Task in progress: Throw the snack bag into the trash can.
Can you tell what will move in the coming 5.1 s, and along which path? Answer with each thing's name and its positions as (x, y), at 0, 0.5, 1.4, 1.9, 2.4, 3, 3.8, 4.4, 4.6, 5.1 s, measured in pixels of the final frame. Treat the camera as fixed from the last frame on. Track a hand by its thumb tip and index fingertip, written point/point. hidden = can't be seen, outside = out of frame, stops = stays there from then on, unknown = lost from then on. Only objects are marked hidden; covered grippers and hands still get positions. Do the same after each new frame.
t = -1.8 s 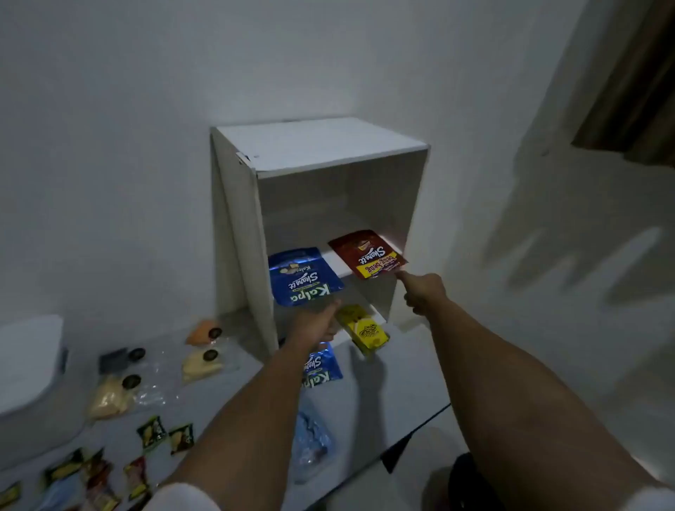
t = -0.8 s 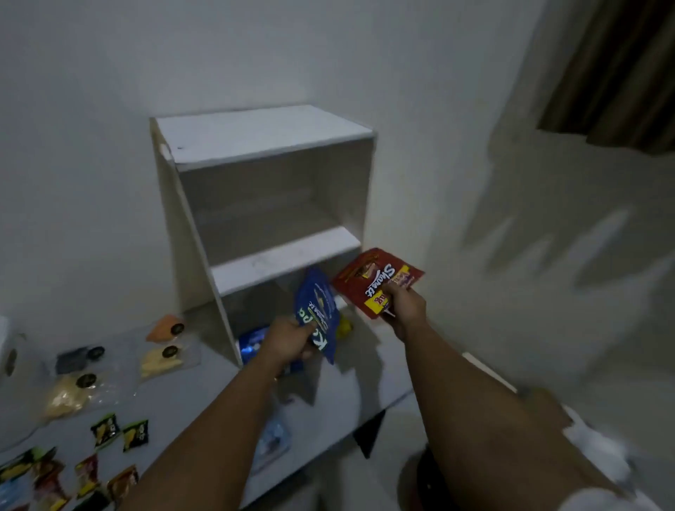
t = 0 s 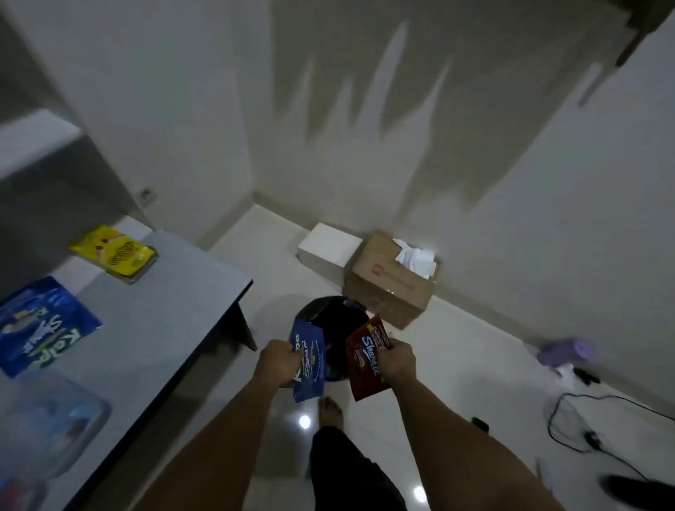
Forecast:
blue Kalpa snack bag: (308, 359) (331, 312) hidden hidden hidden hidden hidden hidden hidden hidden
red snack bag: (368, 357) (341, 338) (321, 351) (321, 351) (321, 351) (321, 351) (321, 351) hidden hidden hidden
blue Kalpa snack bag: (40, 327) (40, 327) (40, 327) (40, 327) (32, 322) (20, 294) (294, 303) (356, 309) (342, 327) hidden
yellow snack package: (114, 252) (114, 252) (114, 252) (114, 252) (106, 250) (117, 256) (350, 312) (355, 341) (355, 341) hidden
left hand: (297, 357)/(294, 369) (324, 317)/(322, 326) (116, 294)/(106, 293) (9, 337)/outside (39, 337)/outside (18, 316)/(21, 320) (282, 311)/(287, 313) (336, 319)/(320, 320) (300, 317)/(288, 327) (16, 462)/outside
right hand: (383, 357)/(374, 352) (354, 315)/(358, 311) (190, 279)/(204, 262) (124, 278)/(140, 264) (98, 258)/(134, 248) (122, 267)/(132, 262) (353, 322)/(358, 321) (374, 316)/(382, 323) (340, 310)/(347, 316) (163, 374)/(173, 351)

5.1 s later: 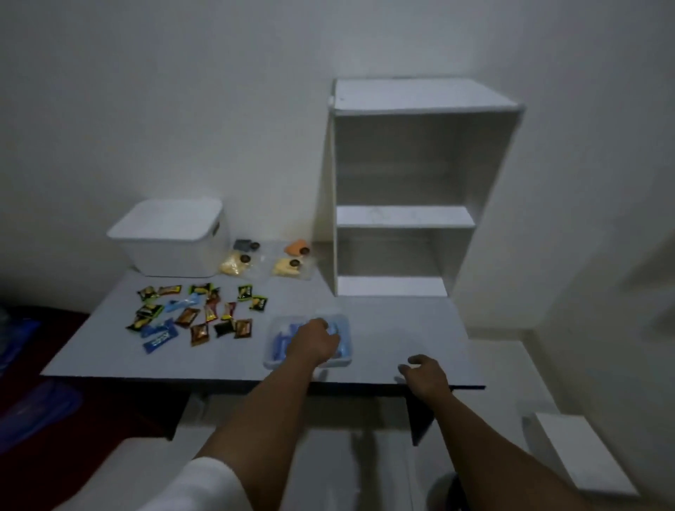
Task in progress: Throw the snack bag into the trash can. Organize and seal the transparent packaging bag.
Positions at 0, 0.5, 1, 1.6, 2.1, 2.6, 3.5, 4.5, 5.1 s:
clear zip bag of dark snacks: (249, 245) (249, 245) (249, 245) (249, 245) (248, 229) (237, 227) (249, 213) (237, 206) (240, 211)
left hand: (337, 339)/(326, 331) (219, 315)/(214, 313) (228, 265)/(224, 261) (245, 255)/(240, 255) (242, 232)/(245, 232) (233, 199)/(234, 212) (231, 181)/(238, 184) (218, 165)/(223, 177) (224, 171)/(230, 181)
right hand: (400, 373)/(410, 368) (284, 331)/(295, 329) (266, 261)/(271, 263) (267, 242)/(273, 245) (258, 226)/(258, 225) (234, 209)/(237, 210) (252, 185)/(243, 185) (239, 169)/(242, 170) (237, 175)/(237, 178)

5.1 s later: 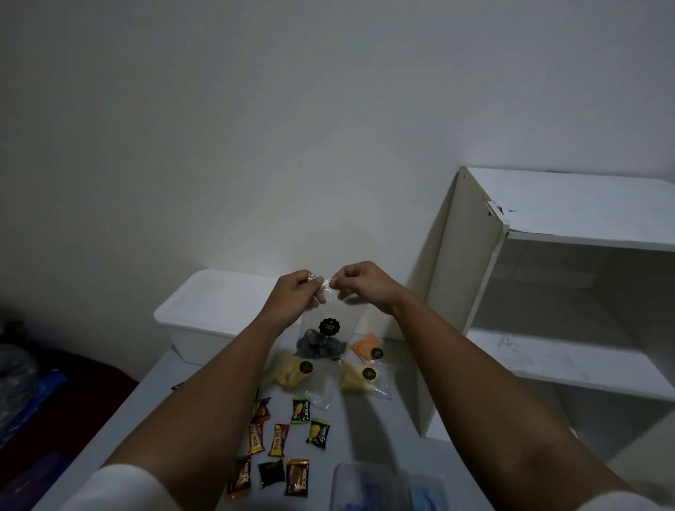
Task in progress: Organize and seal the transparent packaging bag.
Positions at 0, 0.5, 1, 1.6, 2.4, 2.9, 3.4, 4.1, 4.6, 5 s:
clear zip bag of dark snacks: (325, 327) (301, 316) (276, 307) (264, 308) (266, 309) (260, 314) (249, 308) (247, 312) (251, 312) (250, 326)
left hand: (317, 278)/(322, 291) (301, 276)/(304, 283) (276, 268)/(279, 276) (265, 264)/(270, 276) (260, 264)/(268, 278) (265, 261)/(270, 270) (255, 265)/(259, 278) (263, 275)/(266, 286) (256, 281)/(254, 291) (254, 291)/(248, 302)
right hand: (332, 283)/(332, 288) (318, 279)/(319, 284) (293, 272)/(298, 278) (285, 273)/(285, 278) (286, 279)/(285, 283) (276, 278)/(279, 288) (258, 267)/(259, 276) (261, 276)/(264, 282) (264, 290)/(267, 294) (264, 297)/(264, 302)

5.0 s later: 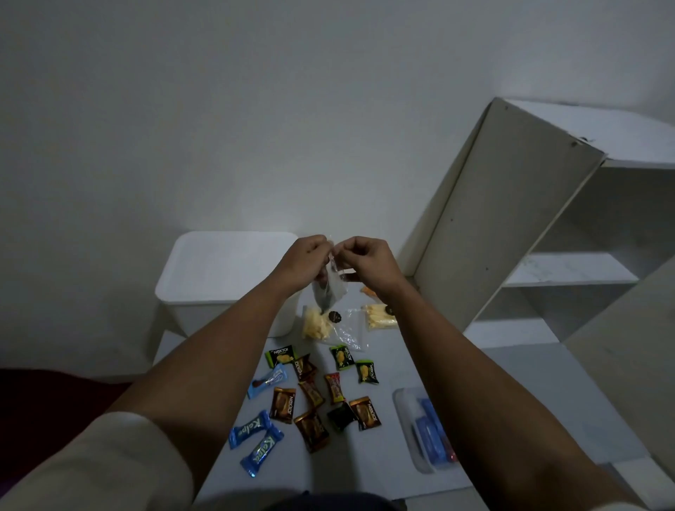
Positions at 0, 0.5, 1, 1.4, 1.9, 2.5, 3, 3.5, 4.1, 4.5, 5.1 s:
clear zip bag of dark snacks: (329, 286) (327, 292) (331, 273) (331, 289) (327, 279) (331, 276) (344, 271) (340, 277) (364, 265) (345, 257) (316, 258)
left hand: (326, 247)/(327, 260) (331, 255)/(333, 267) (329, 255)/(330, 266) (335, 263)/(332, 278) (322, 236)/(327, 243) (322, 221)/(328, 237) (327, 226)/(332, 242) (335, 234)/(337, 242) (351, 273)/(355, 275) (329, 270)/(331, 267) (319, 282)/(306, 275)
right hand: (340, 252)/(337, 257) (343, 256)/(339, 258) (342, 265)/(339, 264) (346, 268)/(342, 268) (360, 264)/(354, 263) (361, 239)/(353, 247) (368, 231)/(361, 239) (358, 241)/(357, 244) (382, 242)/(378, 245) (353, 260)/(349, 262) (335, 269)/(335, 266)

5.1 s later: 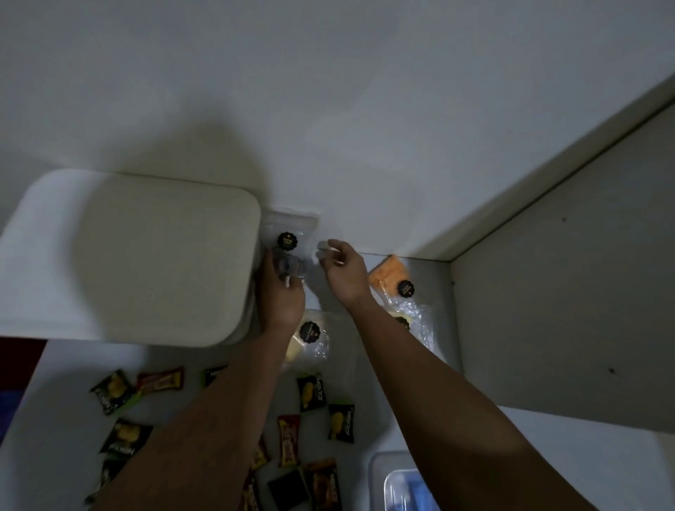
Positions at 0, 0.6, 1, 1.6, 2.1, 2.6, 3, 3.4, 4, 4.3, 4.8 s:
clear zip bag of dark snacks: (287, 244) (273, 260) stops
clear zip bag of yellow snacks: (306, 339) (300, 332) (296, 330) (260, 422) (219, 466) (260, 433) (243, 443) (214, 469) (190, 485) (189, 490) (188, 467)
left hand: (294, 275)/(277, 256) (299, 349)/(280, 319) (297, 354)/(283, 326) (263, 374)/(265, 402) (225, 412)/(226, 460) (234, 418)/(227, 462) (242, 426)/(228, 477) (223, 408)/(239, 415) (160, 409)/(178, 420) (170, 424)/(191, 434) (167, 391)/(177, 408)
right hand: (324, 256)/(327, 246) (346, 354)/(344, 358) (354, 347)/(354, 338) (264, 391)/(266, 398) (241, 442)/(233, 459) (321, 414)/(328, 407) (320, 387)/(302, 368) (285, 415)/(262, 425) (232, 439)/(245, 428) (223, 433)/(239, 417) (243, 428)/(253, 412)

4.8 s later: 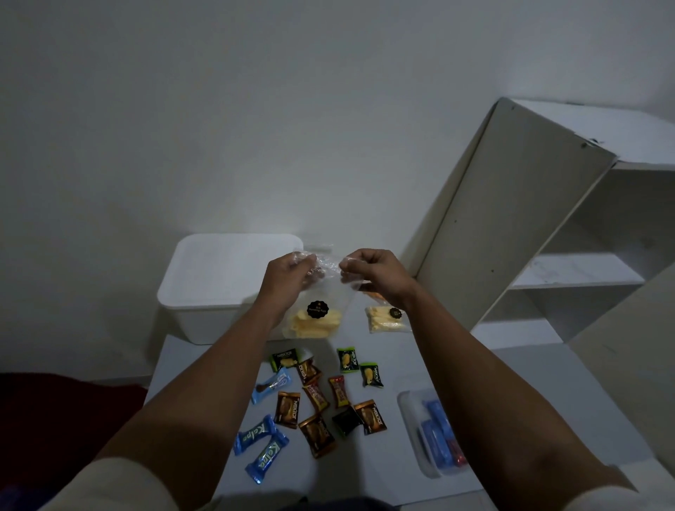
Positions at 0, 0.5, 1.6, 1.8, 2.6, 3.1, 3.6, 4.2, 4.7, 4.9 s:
clear zip bag of yellow snacks: (317, 305) (317, 304) (324, 307) (325, 309) (327, 307) (362, 318) (406, 320) (437, 331) stops
left hand: (314, 259)/(318, 265) (322, 259)/(318, 263) (315, 259)/(320, 273) (324, 262)/(326, 277) (317, 259)/(328, 266) (349, 274)/(358, 277) (381, 276)/(394, 282) (429, 287)/(429, 294) (416, 283)/(424, 292) (421, 281)/(426, 297)
right hand: (343, 266)/(343, 269) (349, 263)/(349, 268) (343, 268)/(342, 273) (338, 273)/(338, 279) (353, 271)/(349, 278) (393, 283)/(386, 286) (436, 283)/(423, 289) (440, 291)/(450, 299) stops

